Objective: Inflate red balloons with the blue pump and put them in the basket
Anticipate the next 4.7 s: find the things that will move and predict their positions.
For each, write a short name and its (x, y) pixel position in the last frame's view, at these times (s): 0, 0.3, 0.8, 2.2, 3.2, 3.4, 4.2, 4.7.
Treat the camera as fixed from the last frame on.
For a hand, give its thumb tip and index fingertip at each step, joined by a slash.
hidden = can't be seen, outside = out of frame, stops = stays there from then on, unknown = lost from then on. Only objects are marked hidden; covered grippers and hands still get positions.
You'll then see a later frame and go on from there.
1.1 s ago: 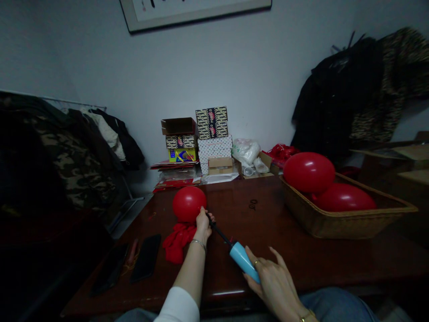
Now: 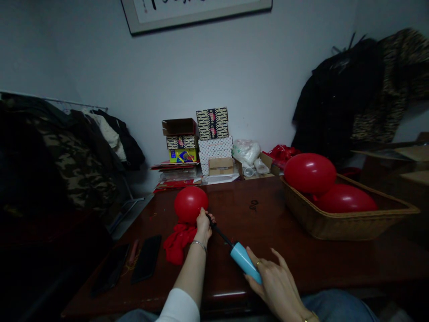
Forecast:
blue hand pump: (238, 253) (235, 248) (225, 238) (225, 238) (226, 233) (224, 236) (236, 250) (224, 236)
right hand: (251, 273)/(245, 249) (247, 266)/(243, 244) (232, 252)/(232, 233) (232, 252)/(232, 233) (232, 248)/(232, 231) (231, 250)/(231, 231) (249, 269)/(244, 248) (231, 250)/(231, 232)

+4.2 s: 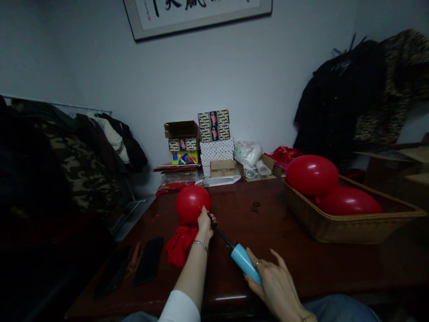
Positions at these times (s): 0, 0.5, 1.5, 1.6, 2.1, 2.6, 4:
blue hand pump: (238, 253) (226, 238) (231, 244) (228, 240) (233, 249) (237, 251) (231, 244)
right hand: (251, 272)/(246, 250) (232, 252)/(233, 234) (240, 260)/(239, 240) (236, 255)/(235, 236) (246, 268)/(242, 247) (250, 271)/(245, 249) (241, 260)/(239, 241)

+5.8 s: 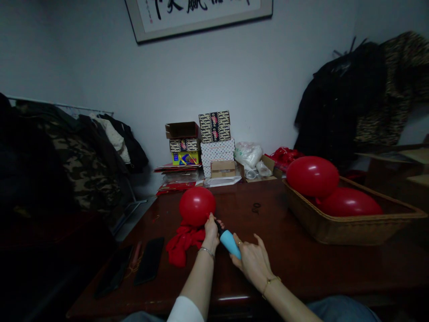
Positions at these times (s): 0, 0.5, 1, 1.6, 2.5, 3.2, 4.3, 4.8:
blue hand pump: (227, 240) (228, 241) (232, 248) (232, 246) (241, 257) (228, 239) (233, 246) (230, 244)
right hand: (235, 254)/(234, 236) (237, 257)/(236, 238) (244, 267)/(240, 244) (242, 262)/(240, 242) (256, 278)/(249, 253) (236, 254)/(235, 235) (244, 263)/(240, 242) (240, 261)/(238, 240)

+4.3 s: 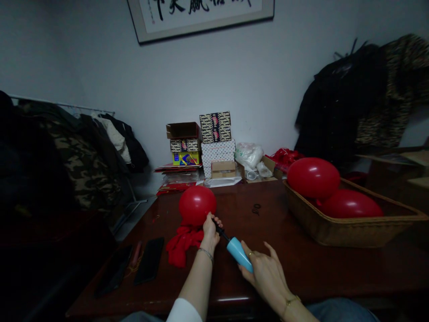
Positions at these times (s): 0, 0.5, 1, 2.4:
blue hand pump: (234, 247) (231, 244) (243, 257) (235, 248)
right hand: (245, 263)/(241, 243) (241, 261)/(238, 241) (259, 278)/(251, 255) (246, 266)/(242, 245)

